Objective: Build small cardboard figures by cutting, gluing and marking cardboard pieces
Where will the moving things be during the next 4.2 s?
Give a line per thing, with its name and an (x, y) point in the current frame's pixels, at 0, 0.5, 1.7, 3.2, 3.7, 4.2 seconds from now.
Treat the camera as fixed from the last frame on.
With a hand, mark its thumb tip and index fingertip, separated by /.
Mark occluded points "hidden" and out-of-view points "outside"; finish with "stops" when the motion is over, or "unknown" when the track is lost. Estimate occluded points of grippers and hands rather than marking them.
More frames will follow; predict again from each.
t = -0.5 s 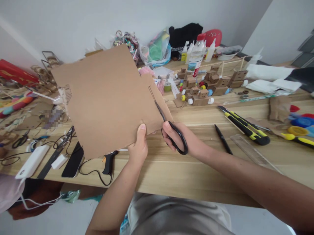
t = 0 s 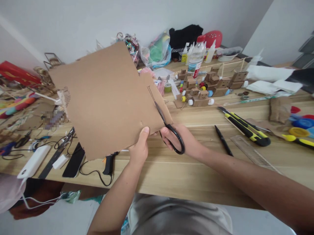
large brown cardboard sheet: (110, 102) (109, 102) (113, 105) (97, 103) (104, 107) (108, 105)
black scissors: (168, 127) (167, 131) (163, 138) (170, 129) stops
left hand: (143, 125)/(139, 119) (145, 126)/(144, 120) (137, 121)/(136, 116) (140, 124)/(130, 116) (145, 125)/(136, 116) (145, 125)/(139, 116)
right hand: (158, 127)/(167, 143) (158, 132)/(161, 143) (155, 131)/(157, 151) (163, 122)/(167, 144) (162, 125)/(169, 144) (163, 125)/(169, 141)

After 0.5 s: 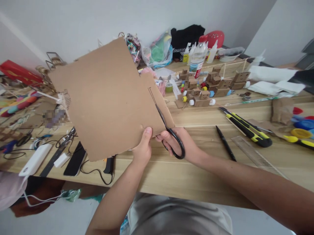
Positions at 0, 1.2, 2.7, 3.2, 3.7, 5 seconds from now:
large brown cardboard sheet: (110, 101) (115, 104) (99, 102) (106, 106) (109, 104) (99, 100)
black scissors: (169, 131) (164, 138) (172, 128) (171, 128) (172, 127) (170, 125)
left hand: (147, 126)/(145, 120) (138, 120)/(137, 116) (142, 124)/(131, 116) (146, 124)/(137, 116) (146, 125)/(140, 116) (150, 127)/(145, 118)
right hand: (160, 131)/(162, 143) (156, 130)/(158, 150) (165, 121)/(168, 143) (164, 124)/(170, 143) (165, 124)/(171, 141) (158, 125)/(168, 139)

